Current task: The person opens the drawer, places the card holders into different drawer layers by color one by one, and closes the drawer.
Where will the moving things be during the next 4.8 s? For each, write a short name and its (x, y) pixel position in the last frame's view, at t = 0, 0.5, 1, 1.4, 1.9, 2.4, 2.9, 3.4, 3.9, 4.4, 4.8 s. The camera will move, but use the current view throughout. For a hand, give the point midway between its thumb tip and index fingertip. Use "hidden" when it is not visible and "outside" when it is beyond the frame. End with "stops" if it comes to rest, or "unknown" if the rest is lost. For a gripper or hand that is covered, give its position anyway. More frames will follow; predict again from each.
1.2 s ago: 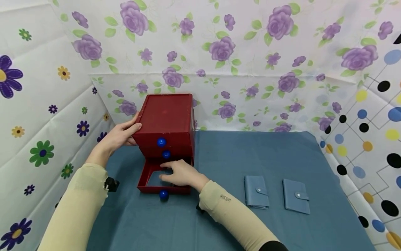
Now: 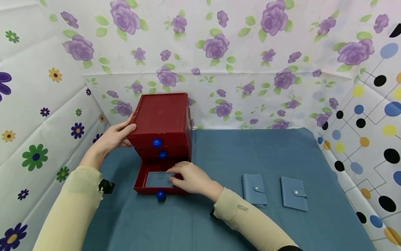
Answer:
blue card holder: (254, 190) (254, 190) (254, 190) (254, 190) (251, 189) (247, 186) (244, 186) (240, 188) (238, 189) stops
right hand: (167, 175) (195, 175) (219, 173) (236, 177) (243, 187) (241, 188) (245, 186) stops

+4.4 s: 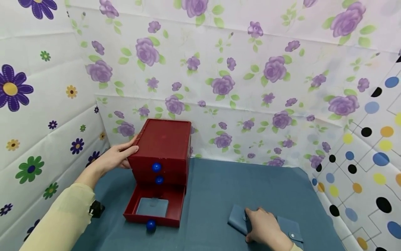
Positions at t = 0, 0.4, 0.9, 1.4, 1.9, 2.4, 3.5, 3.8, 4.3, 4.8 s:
blue card holder: (241, 220) (239, 217) (239, 214) (240, 212) (239, 210) (236, 210) (222, 208) (213, 206) (194, 202) (185, 201)
right hand: (240, 223) (241, 223) (241, 220) (243, 220) (241, 218) (236, 216) (220, 215) (210, 212) (193, 209) (183, 207)

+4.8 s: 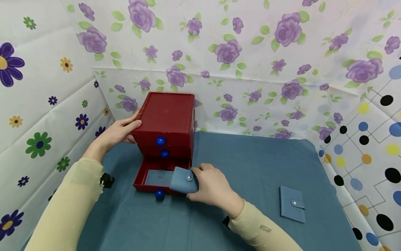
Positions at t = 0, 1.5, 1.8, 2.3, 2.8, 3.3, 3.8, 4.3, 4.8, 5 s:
blue card holder: (185, 181) (170, 174) (168, 173) (164, 174) (165, 176) (166, 177) (169, 178) (173, 178) stops
right hand: (188, 181) (173, 174) (170, 173) (166, 175) (166, 174) (169, 176) (172, 177) (175, 177) (194, 175) (207, 174)

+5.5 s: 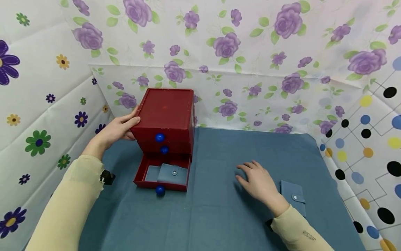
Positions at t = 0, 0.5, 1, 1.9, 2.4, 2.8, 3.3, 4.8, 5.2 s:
blue card holder: (294, 198) (294, 198) (294, 198) (289, 194) (284, 189) (286, 190) (285, 189) (216, 173) (194, 174)
right hand: (234, 171) (260, 175) (272, 178) (284, 191) (277, 187) (282, 191) (281, 190) (213, 172) (191, 173)

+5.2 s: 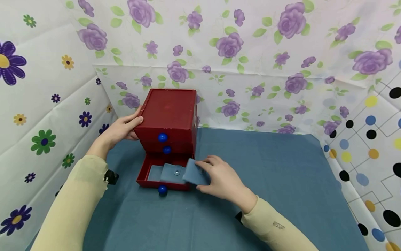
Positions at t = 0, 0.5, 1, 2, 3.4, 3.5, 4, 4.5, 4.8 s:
blue card holder: (196, 174) (166, 169) (157, 167) (156, 171) (164, 166) stops
red drawer with blue knob: (164, 180) (164, 180) (164, 180) (164, 180) (164, 180) (164, 179) (165, 179) (167, 175) (169, 168)
right hand: (193, 173) (166, 170) (157, 169) (159, 170) (158, 193) (159, 191) (159, 189) (162, 182) (166, 173)

